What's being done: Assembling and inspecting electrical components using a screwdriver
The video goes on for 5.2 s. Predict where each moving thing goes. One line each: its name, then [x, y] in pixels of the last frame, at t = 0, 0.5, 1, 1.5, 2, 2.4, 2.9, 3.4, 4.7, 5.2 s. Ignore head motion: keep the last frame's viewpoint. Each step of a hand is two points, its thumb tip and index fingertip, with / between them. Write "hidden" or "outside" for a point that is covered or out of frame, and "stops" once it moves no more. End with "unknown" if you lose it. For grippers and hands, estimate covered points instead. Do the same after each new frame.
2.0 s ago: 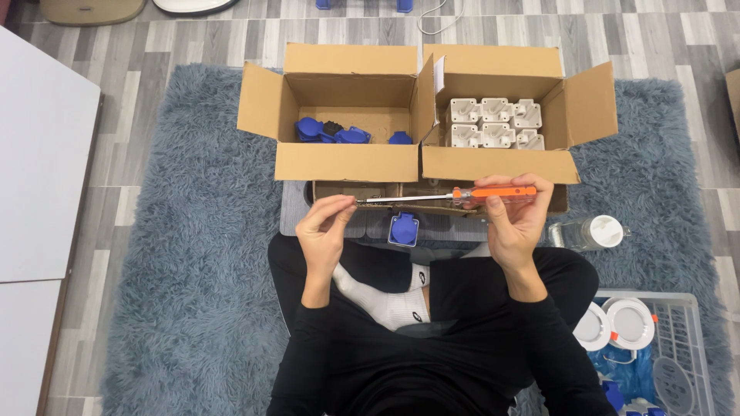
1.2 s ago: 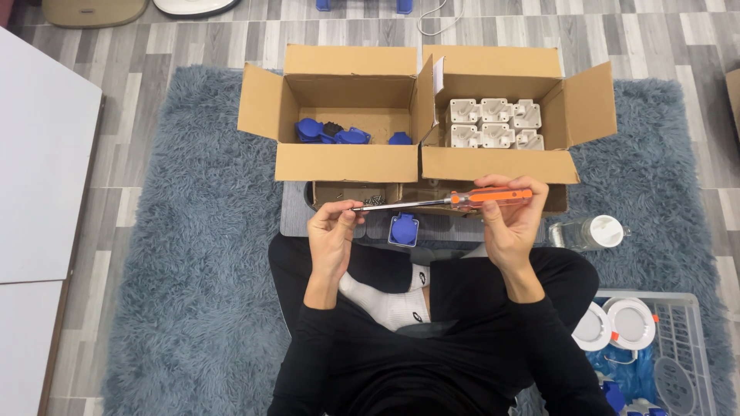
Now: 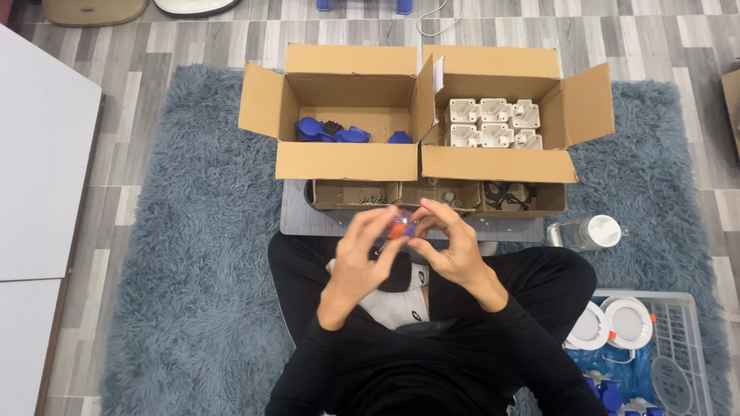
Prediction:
orange-handled screwdriver: [398, 229] [343, 220] [354, 213] [368, 223] [376, 226] [378, 224] [381, 222] [379, 220] [386, 224] [386, 222]
left hand: [406, 236]/[398, 207] [355, 226]/[314, 201] [367, 218]/[331, 193] [388, 231]/[369, 209] [383, 233]/[386, 205] [371, 223]/[387, 202] [377, 223]/[386, 198] [389, 225]/[391, 196] [394, 230]/[397, 202] [380, 219]/[395, 198]
right hand: [407, 237]/[420, 197] [399, 246]/[408, 216] [397, 239]/[402, 217] [395, 242]/[402, 221] stops

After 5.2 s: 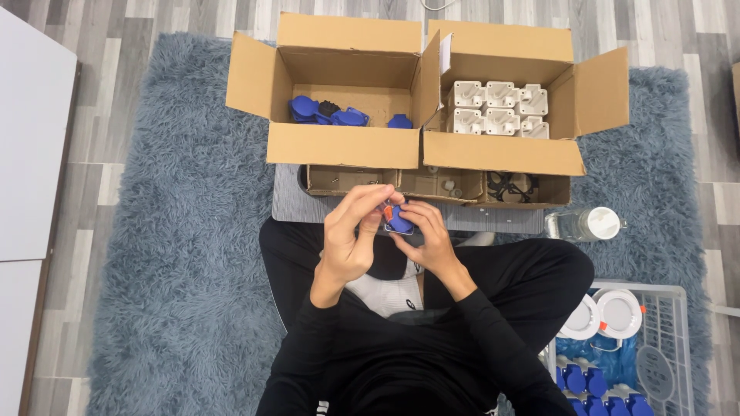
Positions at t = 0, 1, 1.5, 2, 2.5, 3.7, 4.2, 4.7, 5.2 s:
left hand: [381, 209]/[398, 187] [399, 218]/[398, 189] [403, 220]/[397, 189] [407, 225]/[400, 190] [390, 216]/[400, 192] [399, 226]/[403, 191] [401, 229]/[404, 195] [390, 218]/[406, 195] [391, 218]/[408, 193]

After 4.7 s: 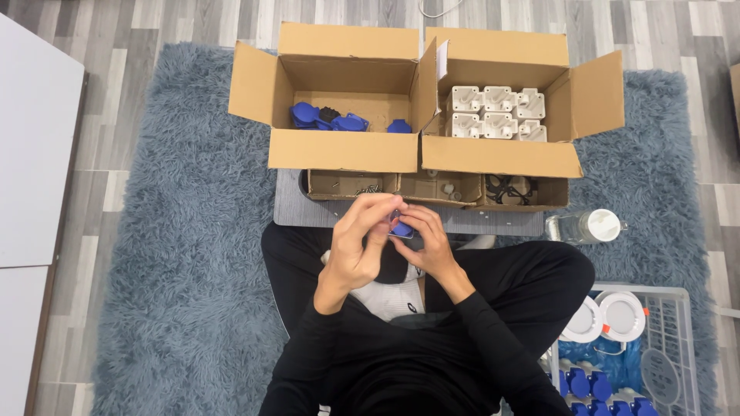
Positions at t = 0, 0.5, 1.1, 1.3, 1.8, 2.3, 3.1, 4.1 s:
orange-handled screwdriver: [392, 218] [394, 218] [394, 222] [392, 221] [392, 222] [397, 221] [393, 221] [325, 185]
left hand: [389, 221]/[405, 199] [390, 221]/[406, 197] [408, 232]/[412, 202] [404, 226]/[406, 197] [405, 226]/[411, 203] [417, 233]/[412, 202] [400, 227]/[409, 198] [342, 180]/[307, 170]

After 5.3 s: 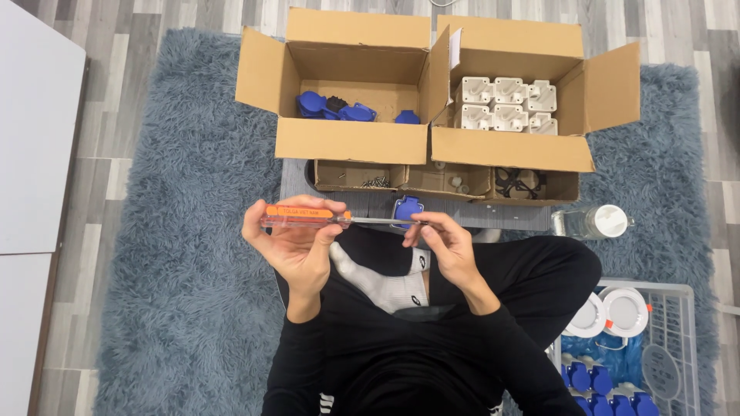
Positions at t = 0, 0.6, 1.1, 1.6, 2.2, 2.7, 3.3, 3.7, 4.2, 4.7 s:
orange-handled screwdriver: [333, 217] [338, 218] [343, 216] [340, 218] [339, 215] [343, 212] stops
left hand: [339, 221]/[258, 196] [341, 222]/[261, 192] [360, 224]/[299, 184] [355, 229]/[299, 186] [357, 225]/[305, 183] [359, 219]/[310, 178] [362, 218]/[314, 178] stops
right hand: [425, 228]/[412, 216] [422, 230]/[428, 222] [402, 242]/[404, 232] [403, 240]/[400, 215] [411, 229]/[400, 207] stops

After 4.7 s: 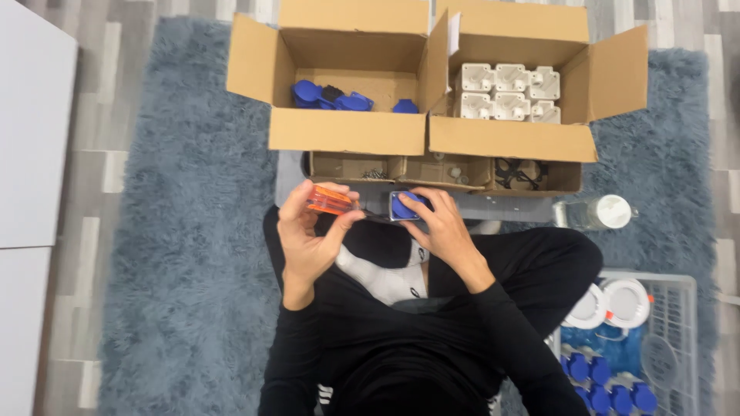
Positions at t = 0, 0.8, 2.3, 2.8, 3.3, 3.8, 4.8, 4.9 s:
orange-handled screwdriver: [341, 206] [370, 205] [379, 213] stops
left hand: [359, 214]/[305, 175] [394, 220]/[373, 188] [384, 220]/[388, 195] [397, 227]/[388, 196] [380, 220]/[390, 193] [378, 215]/[388, 189] [395, 218]/[383, 186] [394, 217]/[385, 185]

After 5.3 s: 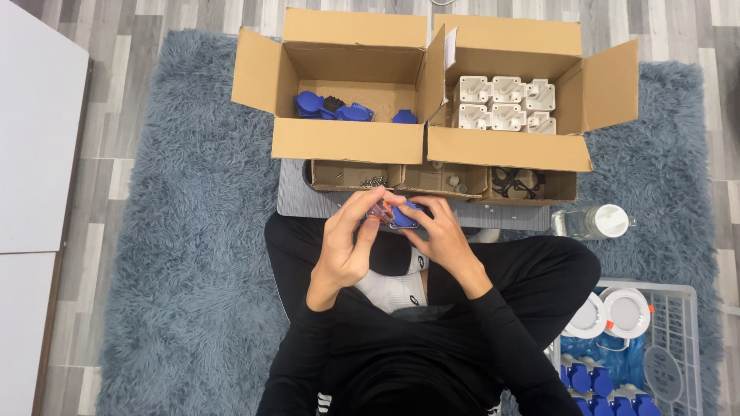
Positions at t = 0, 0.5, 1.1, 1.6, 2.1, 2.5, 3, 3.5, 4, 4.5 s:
left hand: [379, 219]/[388, 187] [389, 217]/[392, 188] [389, 218]/[397, 193] [398, 219]/[396, 191] [404, 220]/[396, 192] [387, 218]/[398, 193] [392, 215]/[403, 189] [386, 213]/[401, 188] [392, 214]/[402, 187] [394, 217]/[400, 189]

